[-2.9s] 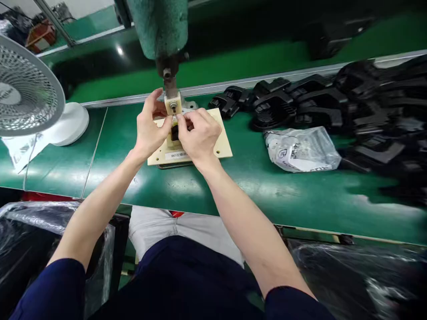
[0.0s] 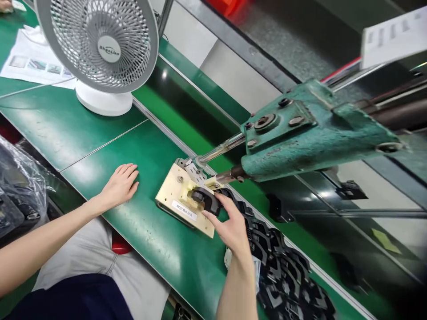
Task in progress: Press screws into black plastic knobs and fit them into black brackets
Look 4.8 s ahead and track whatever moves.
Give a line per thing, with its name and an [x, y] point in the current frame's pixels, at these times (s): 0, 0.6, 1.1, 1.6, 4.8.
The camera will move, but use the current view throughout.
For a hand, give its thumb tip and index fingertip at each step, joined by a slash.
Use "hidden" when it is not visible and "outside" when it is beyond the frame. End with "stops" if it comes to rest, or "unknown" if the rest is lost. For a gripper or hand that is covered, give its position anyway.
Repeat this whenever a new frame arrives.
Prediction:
black plastic bracket: [207, 200] [184, 260] [179, 270] [177, 273] hidden
left hand: [137, 179]/[141, 174] [136, 221]/[147, 200] [149, 245]/[163, 218] [150, 240]/[163, 231] unknown
right hand: [203, 208]/[211, 193] [178, 268]/[192, 267] [184, 277]/[184, 285] [179, 278]/[182, 286] unknown

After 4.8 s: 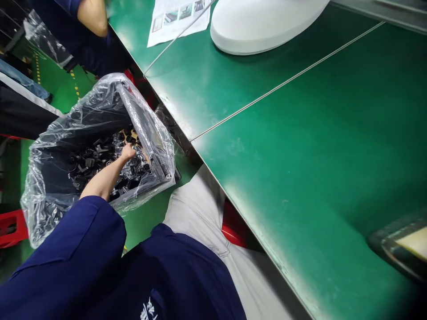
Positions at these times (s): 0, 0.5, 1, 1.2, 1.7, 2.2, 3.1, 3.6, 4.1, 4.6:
black plastic bracket: hidden hidden [128, 149] [177, 193] [245, 300] [249, 303] hidden hidden hidden hidden

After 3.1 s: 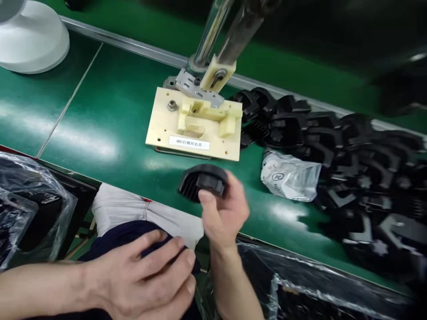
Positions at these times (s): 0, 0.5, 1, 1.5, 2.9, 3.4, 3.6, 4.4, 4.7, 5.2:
black plastic bracket: [202, 179] [198, 117] [205, 123] stops
black plastic knob: [210, 185] [192, 118] stops
small metal screw: hidden hidden hidden hidden [363, 201] [191, 199] [188, 201] [176, 178] [176, 177] [183, 182]
cream press jig: [195, 124] [195, 124] [198, 131] [192, 131] [188, 129] stops
left hand: [171, 291]/[182, 276] [166, 276]/[177, 267] [157, 136]/[152, 115] [156, 128]/[154, 114] [138, 177]/[140, 164] [175, 200]/[205, 207] [173, 201]/[202, 205] [172, 178]/[181, 166] [172, 177]/[184, 168] [177, 180]/[176, 166]
right hand: [198, 186]/[204, 168] [203, 127]/[202, 105] [247, 140]/[246, 131] [242, 150]/[238, 134] [378, 201]/[344, 198] [193, 197]/[191, 203] [188, 197]/[186, 204] [179, 181]/[171, 179] [179, 181]/[171, 177] [187, 181]/[184, 183]

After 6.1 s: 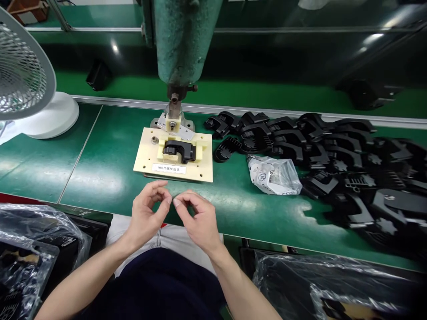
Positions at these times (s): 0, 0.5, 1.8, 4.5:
small metal screw: [173, 199] [168, 138] [170, 132] hidden
left hand: [169, 194]/[166, 181] [156, 143]/[156, 133] [170, 130]/[163, 112] [130, 182]/[129, 169]
right hand: [177, 195]/[175, 203] [171, 139]/[168, 142] [175, 130]/[173, 138] [196, 141]/[205, 120]

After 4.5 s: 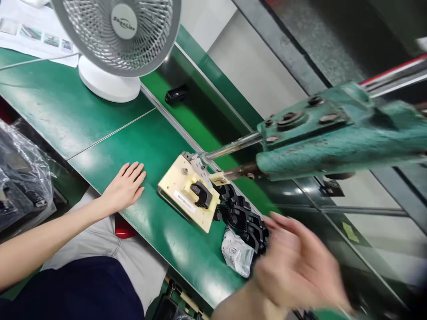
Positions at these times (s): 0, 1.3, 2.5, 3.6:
black plastic bracket: [202, 194] [197, 257] [190, 259] [216, 273]
small metal screw: hidden [192, 243] [184, 250] hidden
left hand: [144, 185]/[147, 173] [163, 238]/[173, 212] [163, 234]/[175, 216] [160, 232]/[165, 224]
right hand: [240, 212]/[251, 201] [188, 260]/[208, 261] [191, 265]/[191, 273] [228, 277]/[208, 258]

